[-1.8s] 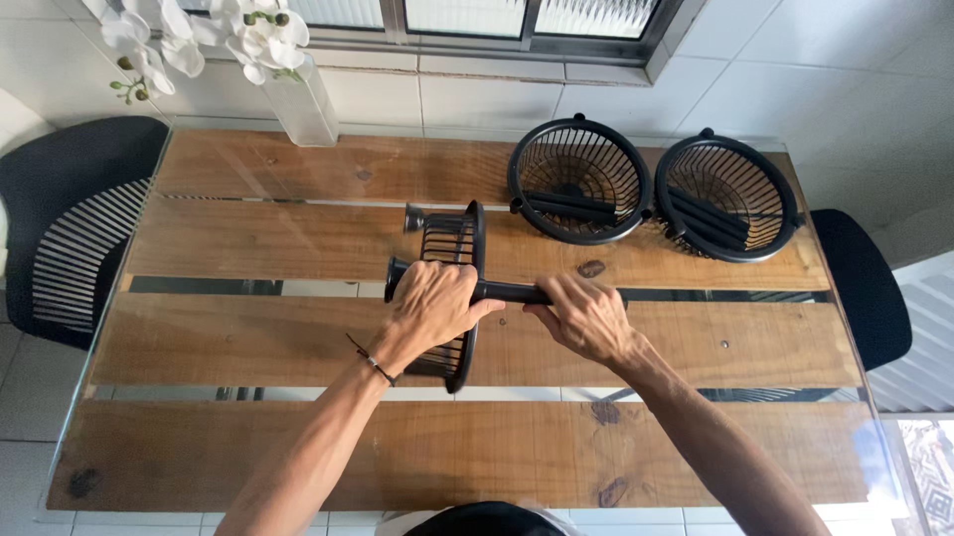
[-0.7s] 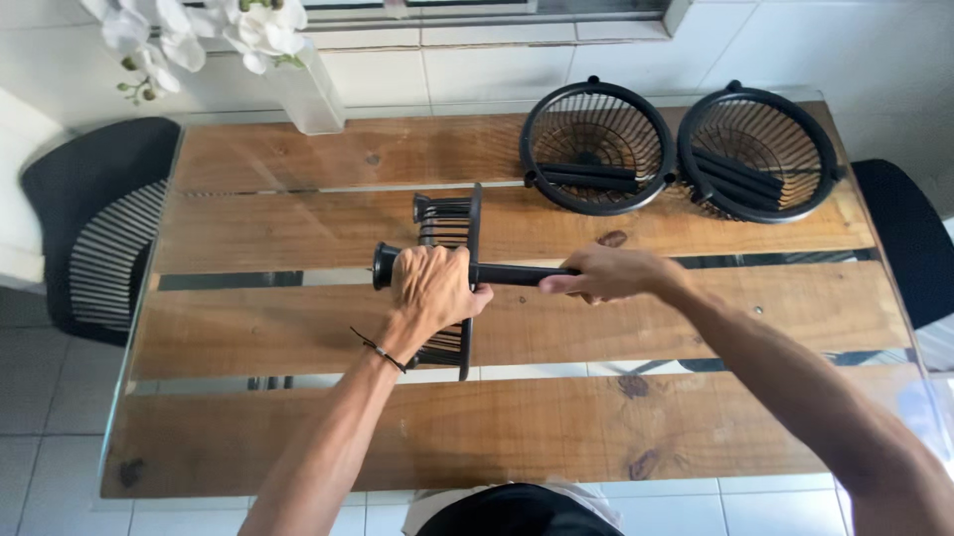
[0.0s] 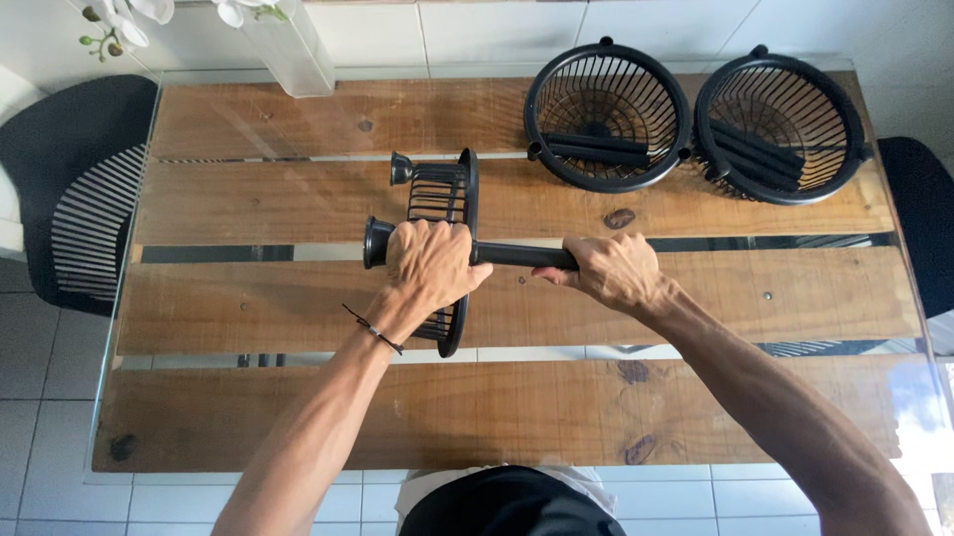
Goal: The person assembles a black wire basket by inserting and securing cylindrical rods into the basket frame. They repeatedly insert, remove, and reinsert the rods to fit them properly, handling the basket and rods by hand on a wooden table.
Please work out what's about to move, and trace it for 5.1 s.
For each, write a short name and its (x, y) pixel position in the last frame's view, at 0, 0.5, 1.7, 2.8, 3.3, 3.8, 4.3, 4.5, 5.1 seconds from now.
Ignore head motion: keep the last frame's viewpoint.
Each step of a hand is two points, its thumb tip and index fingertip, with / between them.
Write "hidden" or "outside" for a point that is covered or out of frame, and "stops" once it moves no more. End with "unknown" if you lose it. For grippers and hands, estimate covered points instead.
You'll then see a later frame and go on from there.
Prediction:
black wire basket: (441, 253) (431, 254) (421, 250) (432, 239) (460, 259) (454, 258) (462, 268) (457, 282) (457, 282)
long black rod: (537, 256) (525, 252) (514, 250) (522, 245) (509, 271) (473, 291) (474, 293) (478, 293) (616, 184)
short black flared foot: (380, 243) (362, 239) (346, 241) (339, 255) hidden hidden hidden hidden hidden
short black flared foot: hidden hidden hidden hidden (508, 343) hidden hidden hidden (551, 322)
short black flared foot: (414, 170) (412, 173) (402, 171) (409, 161) (443, 209) (440, 196) (451, 201) (453, 212) (453, 212)
left hand: (485, 273)/(450, 262) (470, 263)/(433, 257) (456, 261)/(426, 258) (449, 246)/(423, 252) (402, 252)/(399, 270) (387, 285)/(376, 280) (396, 296)/(361, 286) (453, 309)/(444, 260) (562, 191)/(567, 177)
right hand: (541, 282)/(580, 264) (526, 276)/(570, 264) (520, 271)/(566, 256) (531, 264)/(572, 254) (522, 290)/(555, 284) (490, 315)/(514, 304) (494, 317)/(503, 298) (516, 322)/(519, 295) (654, 219)/(646, 187)

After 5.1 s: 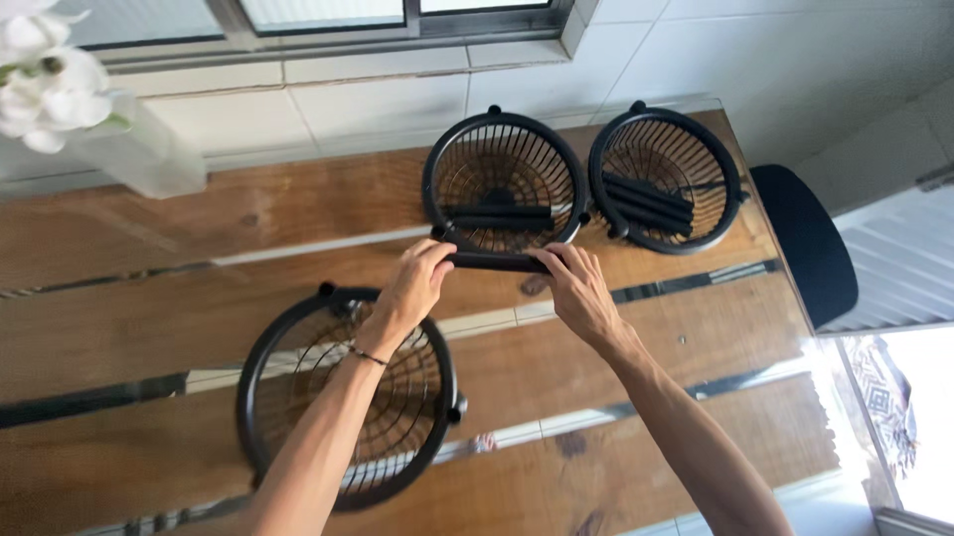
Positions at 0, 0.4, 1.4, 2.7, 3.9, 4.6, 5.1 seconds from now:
black wire basket: (349, 399) (349, 399) (349, 399) (348, 370) (336, 317) (341, 365) (302, 335)
long black rod: (496, 261) (506, 191) (491, 185) stops
short black flared foot: hidden hidden (311, 428) (263, 458) hidden hidden (249, 223)
short black flared foot: (458, 406) (458, 406) (458, 406) hidden (434, 380) (444, 423) hidden
short black flared foot: (344, 305) (344, 305) (344, 305) (354, 277) (359, 186) (345, 227) (418, 297)
left hand: (450, 264)/(452, 249) (459, 207)/(463, 196) (459, 276)/(461, 256) (455, 410)/(435, 388) (368, 425)/(373, 384) (312, 392)/(299, 316) (383, 401)/(337, 330)
right hand: (547, 280)/(533, 250) (545, 208)/(531, 188) (511, 244)/(495, 224) (466, 395)/(461, 367) (391, 452)/(376, 413) (387, 465)/(394, 454) (364, 435)/(343, 375)

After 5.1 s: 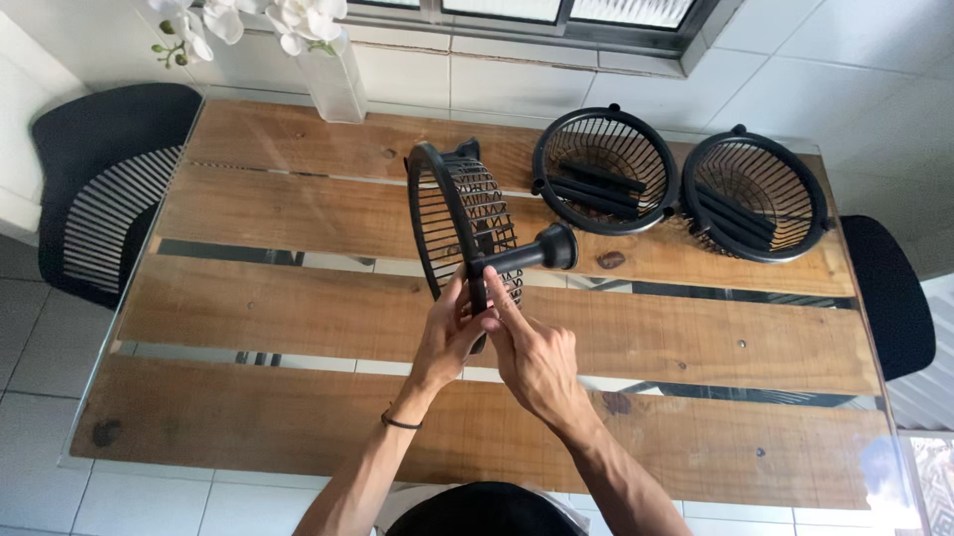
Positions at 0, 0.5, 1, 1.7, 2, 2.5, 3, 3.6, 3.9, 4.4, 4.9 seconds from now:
black wire basket: (465, 241) (488, 225) (464, 278) (477, 230) (479, 241) (492, 270) (467, 303) (468, 301) (445, 323) (446, 312) (446, 309)
short black flared foot: (465, 153) (502, 119) (446, 172) (531, 254) (522, 279) (523, 306) (498, 308) (495, 311) (490, 350) (480, 336) (478, 330)
short black flared foot: hidden hidden hidden (486, 151) (499, 167) (538, 213) (520, 266) (527, 270) hidden hidden hidden
short black flared foot: (529, 255) (586, 308) (537, 340) hidden hidden hidden (433, 382) (430, 377) (393, 395) (393, 378) (395, 375)
left hand: (496, 314)/(476, 254) (509, 344)/(502, 298) (444, 225)/(450, 203) (497, 333)/(504, 268) (491, 337)/(500, 286) (475, 326)/(483, 293) (453, 269)/(471, 276) (454, 274)/(460, 287) (477, 301)/(466, 311) (474, 285)/(462, 307) (475, 281)/(467, 298)
right hand: (489, 322)/(494, 270) (501, 279)/(521, 229) (473, 367)/(484, 351) (476, 330)/(484, 268) (528, 302)/(531, 248) (536, 346)/(518, 328) (500, 340)/(493, 329) (494, 348)/(486, 338) (486, 385)/(484, 372) (477, 367)/(477, 362) (476, 360)/(478, 355)

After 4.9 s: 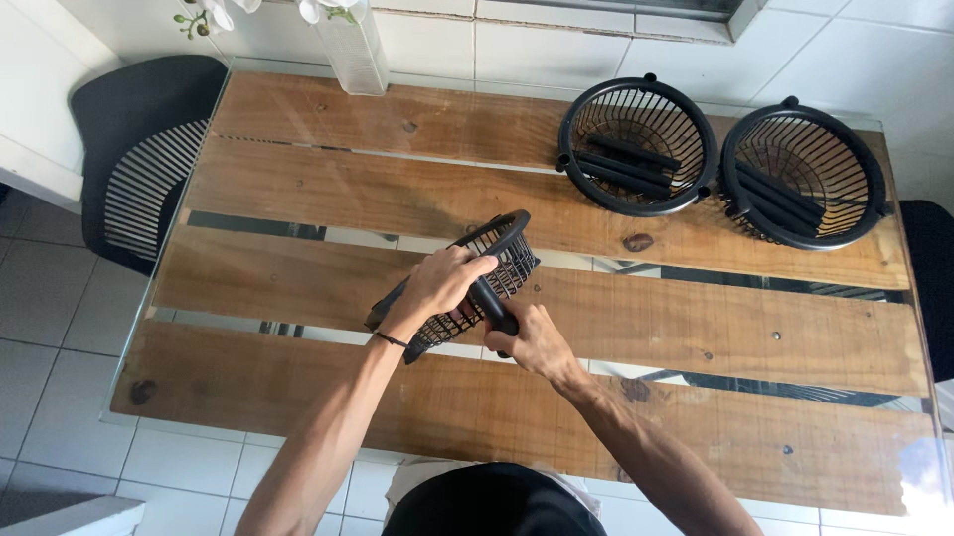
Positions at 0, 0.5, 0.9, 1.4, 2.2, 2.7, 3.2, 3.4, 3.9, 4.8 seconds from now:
black wire basket: (462, 286) (453, 280) (447, 277) (449, 276) (436, 278) (445, 271) (452, 273) (453, 273) (454, 277) (462, 284)
short black flared foot: (493, 308) (493, 302) (491, 296) (494, 303) (532, 303) (580, 299) (609, 303) stops
short black flared foot: hidden hidden hidden hidden hidden hidden (512, 238) (511, 236) (511, 231) (519, 261)
short black flared foot: (411, 350) (411, 348) (410, 353) (408, 350) (395, 347) (382, 315) (391, 292) (391, 287) (388, 281) hidden
left hand: (493, 257)/(485, 275) (490, 250)/(484, 269) (481, 251)/(470, 272) (480, 250)/(474, 265) (465, 245)/(460, 275) (498, 284)/(474, 303) (502, 327)/(477, 332) (503, 332)/(477, 329) (511, 351)/(486, 345) (477, 249)/(487, 246)
right hand: (492, 338)/(494, 333) (491, 325)/(496, 316) (494, 320)/(500, 312) (499, 332)/(496, 327) (516, 325)/(524, 324) (577, 308)/(595, 290) (606, 312)/(619, 298) (607, 315)/(629, 303) (546, 286)/(533, 280) (542, 309)/(547, 321)

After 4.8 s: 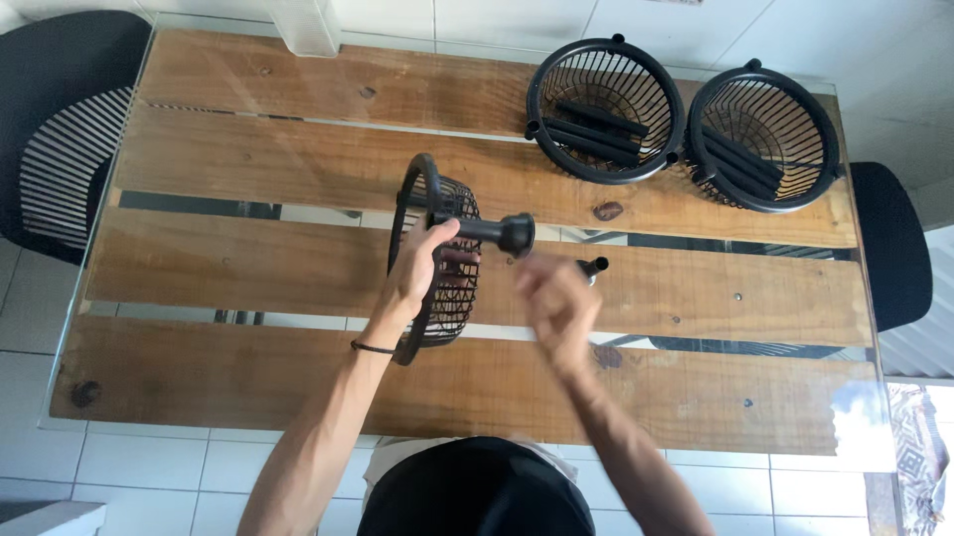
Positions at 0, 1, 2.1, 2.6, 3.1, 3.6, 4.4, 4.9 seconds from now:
black wire basket: (437, 259) (446, 266) (429, 242) (430, 235) (448, 219) (452, 240) (437, 223) (446, 227)
short black flared foot: (495, 232) (489, 295) (465, 272) (469, 273) (471, 275) (477, 284) (479, 270) (485, 282)
short black flared foot: hidden hidden (481, 196) (459, 164) (487, 156) (495, 184) (480, 170) (490, 176)
left hand: (451, 221)/(460, 218) (457, 234)/(454, 245) (445, 221)/(448, 238) (452, 240)/(452, 241) (448, 234)/(452, 236) (443, 224)/(452, 252) (444, 214)/(451, 246) (441, 216)/(448, 245)
right hand: (522, 282)/(528, 294) (476, 298)/(480, 313) (461, 290)/(477, 270) (476, 284)/(481, 256) (472, 293)/(482, 282) (480, 295)/(474, 300) (477, 290)/(478, 252) (489, 293)/(480, 295)

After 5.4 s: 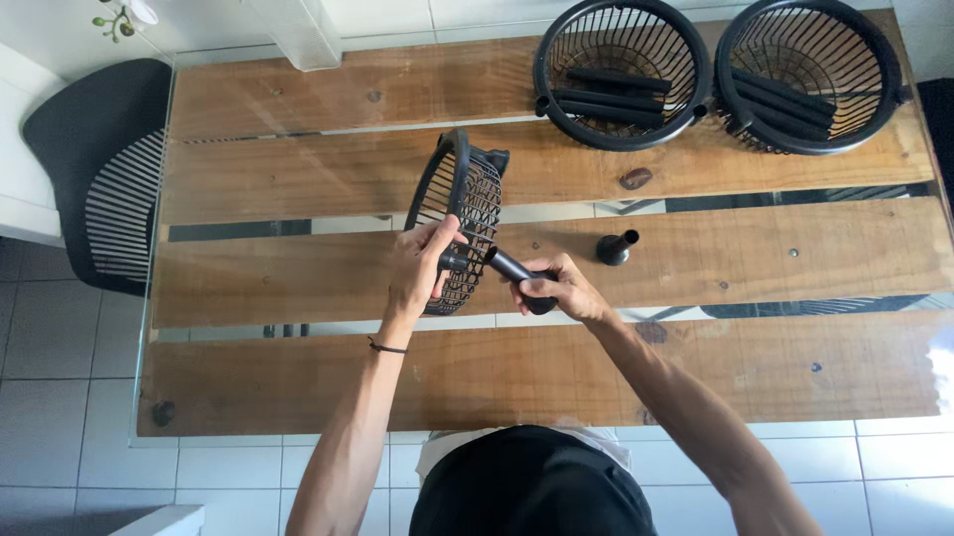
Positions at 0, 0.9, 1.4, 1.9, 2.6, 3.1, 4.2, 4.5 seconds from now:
black wire basket: (455, 223) (443, 228) (491, 240) (502, 239) (465, 246) (437, 262) (466, 242) (463, 249)
short black flared foot: (520, 278) (518, 283) (616, 277) (623, 269) (613, 269) stops
short black flared foot: (490, 158) (484, 159) (508, 172) (522, 171) (497, 151) (490, 202) (489, 275) (495, 280)
left hand: (452, 220)/(464, 246) (484, 261)/(480, 256) (578, 284)/(555, 276) (592, 287)/(571, 277) (522, 339)/(514, 305) (401, 223)/(441, 209) (449, 229)/(464, 237) (456, 227)/(466, 238)
right hand: (524, 286)/(511, 287) (508, 299)/(510, 277) (606, 287)/(620, 267) (616, 278)/(630, 259) (533, 229)/(531, 208) (460, 345)/(474, 331) (500, 305)/(483, 290) (485, 287)/(482, 294)

